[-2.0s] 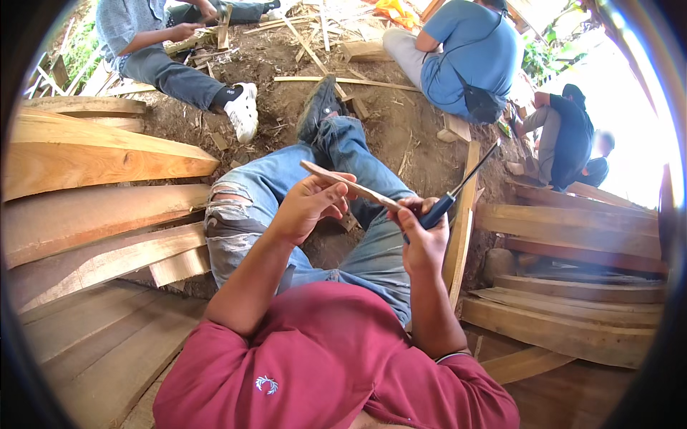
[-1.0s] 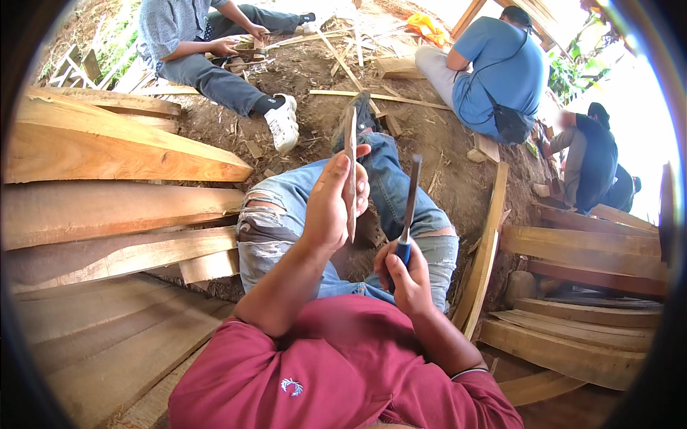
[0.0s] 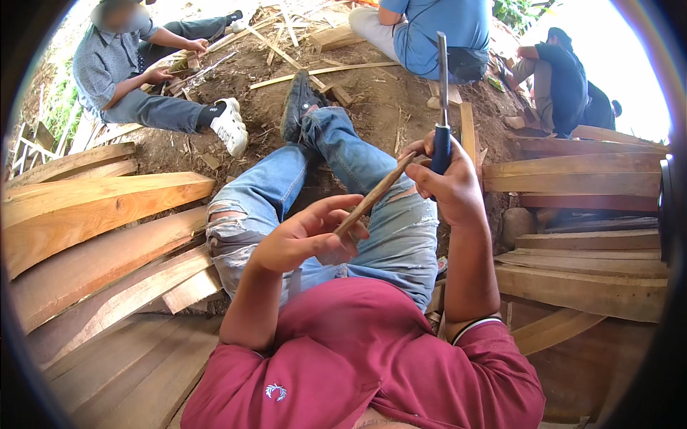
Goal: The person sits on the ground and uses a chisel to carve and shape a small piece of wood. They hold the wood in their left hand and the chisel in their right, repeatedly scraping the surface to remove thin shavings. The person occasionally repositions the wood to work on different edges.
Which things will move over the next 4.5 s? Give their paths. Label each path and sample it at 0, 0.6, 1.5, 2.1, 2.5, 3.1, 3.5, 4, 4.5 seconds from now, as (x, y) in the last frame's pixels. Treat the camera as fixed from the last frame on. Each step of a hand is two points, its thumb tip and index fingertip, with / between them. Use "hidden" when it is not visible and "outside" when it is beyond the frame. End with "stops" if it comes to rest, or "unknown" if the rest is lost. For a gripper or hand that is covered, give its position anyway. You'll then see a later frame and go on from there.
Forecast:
small tapered wooden piece: (376, 194) (325, 138) (326, 144) (332, 147) (331, 148) (321, 152) (322, 146) (313, 149) (309, 154)
blue-handled chisel: (443, 116) (355, 207) (344, 226) (349, 227) (354, 229) (351, 233) (345, 235) stops
left hand: (339, 239)/(362, 202) (316, 160)/(339, 151) (323, 170)/(344, 159) (330, 177)/(352, 169) (329, 176)/(348, 175) (319, 183)/(340, 183) (315, 176)/(343, 172) (321, 180)/(339, 160) (323, 182)/(336, 176)
right hand: (409, 168)/(428, 151) (368, 227)/(359, 241) (352, 252)/(342, 265) (354, 255)/(350, 267) (361, 251)/(357, 260) (368, 254)/(352, 268) (364, 259)/(345, 271) (364, 258)/(342, 275) (359, 263)/(349, 281)

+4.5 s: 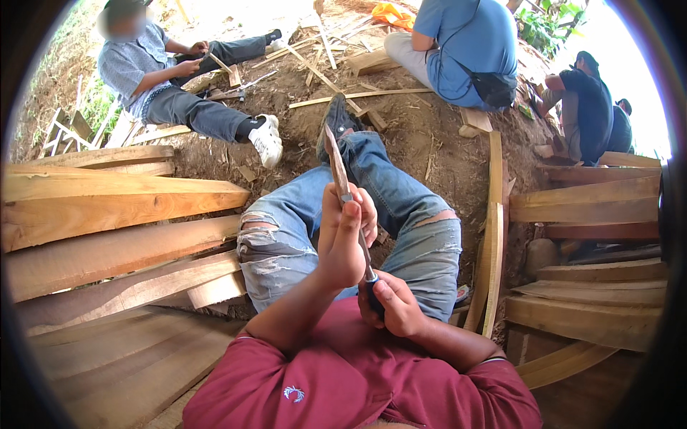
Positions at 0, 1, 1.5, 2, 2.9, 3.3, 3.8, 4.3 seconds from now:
left hand: (350, 201)/(362, 196) (346, 205)/(363, 201) (345, 205)/(360, 211) (343, 201)/(358, 206) (350, 204)/(358, 202) (355, 202)/(364, 185) (353, 205)/(370, 194) (356, 208)/(373, 209)

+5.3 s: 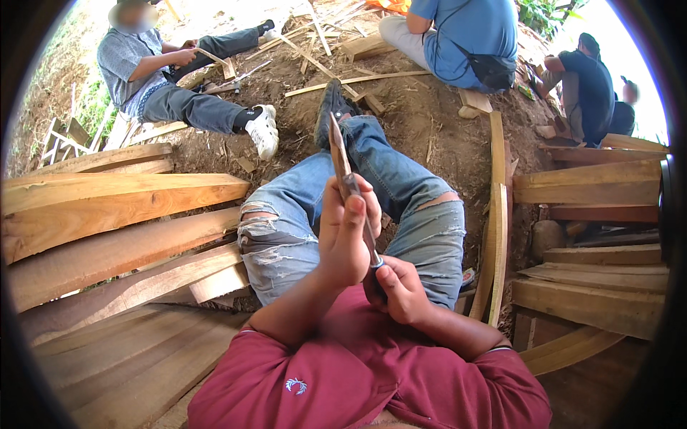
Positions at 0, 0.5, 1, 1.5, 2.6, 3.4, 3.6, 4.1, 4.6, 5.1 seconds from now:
small tapered wooden piece: (341, 164) (342, 171) (323, 165) (308, 160) (313, 162) (298, 154) (307, 154) (304, 154) (307, 154) (300, 149)
blue-handled chisel: (371, 245) (372, 237) (365, 243) (354, 223) (353, 226) (346, 216) (353, 218) (349, 216) stops
left hand: (352, 196)/(366, 183) (359, 210)/(366, 197) (332, 188)/(347, 180) (305, 175)/(329, 154) (312, 176)/(333, 160) (298, 165)/(323, 149) (304, 167)/(330, 152) (304, 171)/(329, 154) (310, 174)/(335, 157) (300, 169)/(328, 153)
right hand: (381, 268)/(367, 282) (381, 260)/(369, 285) (381, 265)/(368, 274) (371, 264)/(364, 226) (366, 259)/(359, 224) (363, 252)/(356, 217) (368, 254)/(361, 220) (366, 253)/(358, 219) (368, 255)/(362, 220) (360, 250)/(353, 216)

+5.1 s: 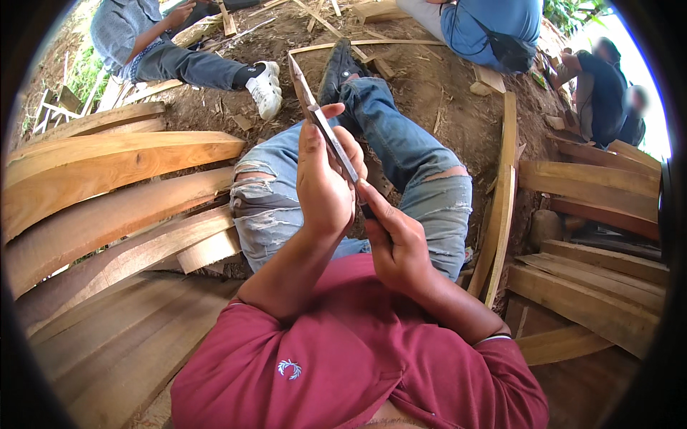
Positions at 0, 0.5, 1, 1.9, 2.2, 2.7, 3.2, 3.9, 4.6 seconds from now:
small tapered wooden piece: (307, 102) (313, 107) (316, 107) (315, 107) (319, 105) (318, 109) (328, 113) (323, 117) (334, 125)
blue-handled chisel: (355, 180) (359, 182) (360, 181) (362, 185) (364, 183) (366, 187) (368, 185) (368, 193) (397, 184)
left hand: (307, 124)/(339, 109) (309, 124)/(338, 107) (317, 131)/(348, 116) (315, 130)/(345, 114) (318, 128)/(345, 115) (317, 132)/(347, 122) (328, 141)/(358, 132) (336, 150)/(362, 155) (329, 138)/(358, 144)
right hand: (368, 221)/(364, 182) (371, 223)/(365, 183) (371, 223)/(367, 184) (374, 227)/(370, 189) (375, 225)/(372, 186) (375, 228)/(374, 191) (377, 226)/(377, 188) (379, 229)/(377, 192) (403, 221)/(406, 186)

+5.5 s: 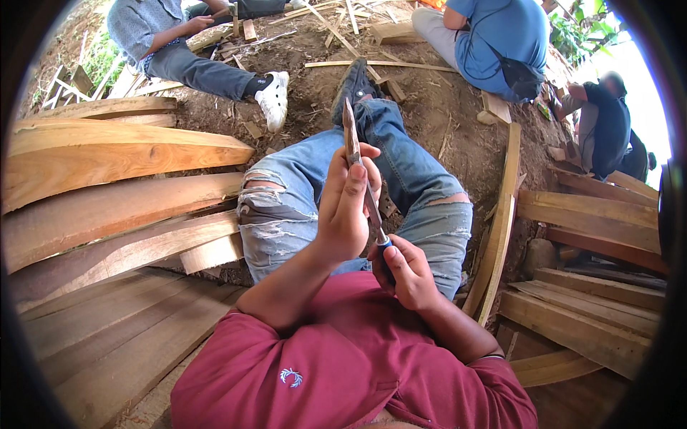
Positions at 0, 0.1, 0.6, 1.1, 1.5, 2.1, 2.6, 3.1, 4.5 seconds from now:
small tapered wooden piece: (352, 148) (359, 146) (367, 149) (362, 151) (364, 151) (365, 152) (354, 151) (357, 155) (353, 160)
blue-handled chisel: (379, 227) (381, 228) (387, 227) (383, 234) (386, 233) (386, 240) stops
left hand: (353, 164)/(375, 153) (360, 166)/(380, 162) (366, 167)/(382, 178) (361, 166)/(387, 157) (366, 173)/(382, 183) (368, 184)/(384, 191) (359, 166)/(377, 174) (364, 174)/(381, 184) (364, 182)/(376, 186)
right hand: (388, 246)/(373, 257) (389, 246)/(376, 259) (395, 246)/(386, 261) (396, 251)/(371, 260) (396, 251)/(380, 267) (395, 255)/(373, 249) (397, 254)/(369, 243) (393, 260)/(371, 250) (389, 261)/(364, 252)

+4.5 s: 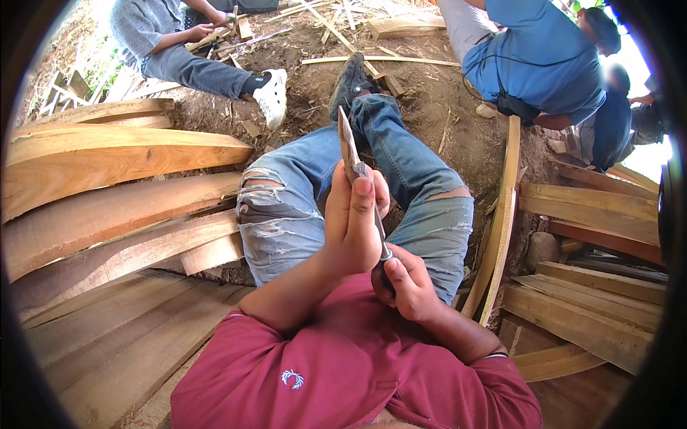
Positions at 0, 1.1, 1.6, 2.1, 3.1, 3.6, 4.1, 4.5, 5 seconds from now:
small tapered wooden piece: (350, 157) (358, 154) (363, 163) (360, 158) (358, 156) (383, 169) (359, 161) (359, 166) (349, 160)
blue-handled chisel: (381, 236) (387, 241) (388, 234) (387, 239) (384, 238) (396, 246) (383, 240) (384, 241) (379, 237)
left hand: (361, 179)/(374, 183) (377, 183)/(380, 176) (378, 195)/(379, 189) (374, 193)/(380, 187) (372, 185)/(378, 184) (391, 206)/(391, 204) (374, 190)/(381, 193) (375, 197)/(381, 200) (366, 189)/(375, 190)
right hand: (389, 259)/(364, 249) (392, 254)/(364, 247) (395, 253)/(370, 263) (390, 260)/(363, 250) (397, 257)/(374, 273) (397, 258)/(372, 263) (391, 260)/(364, 248) (388, 260)/(363, 248) (392, 257)/(365, 254)

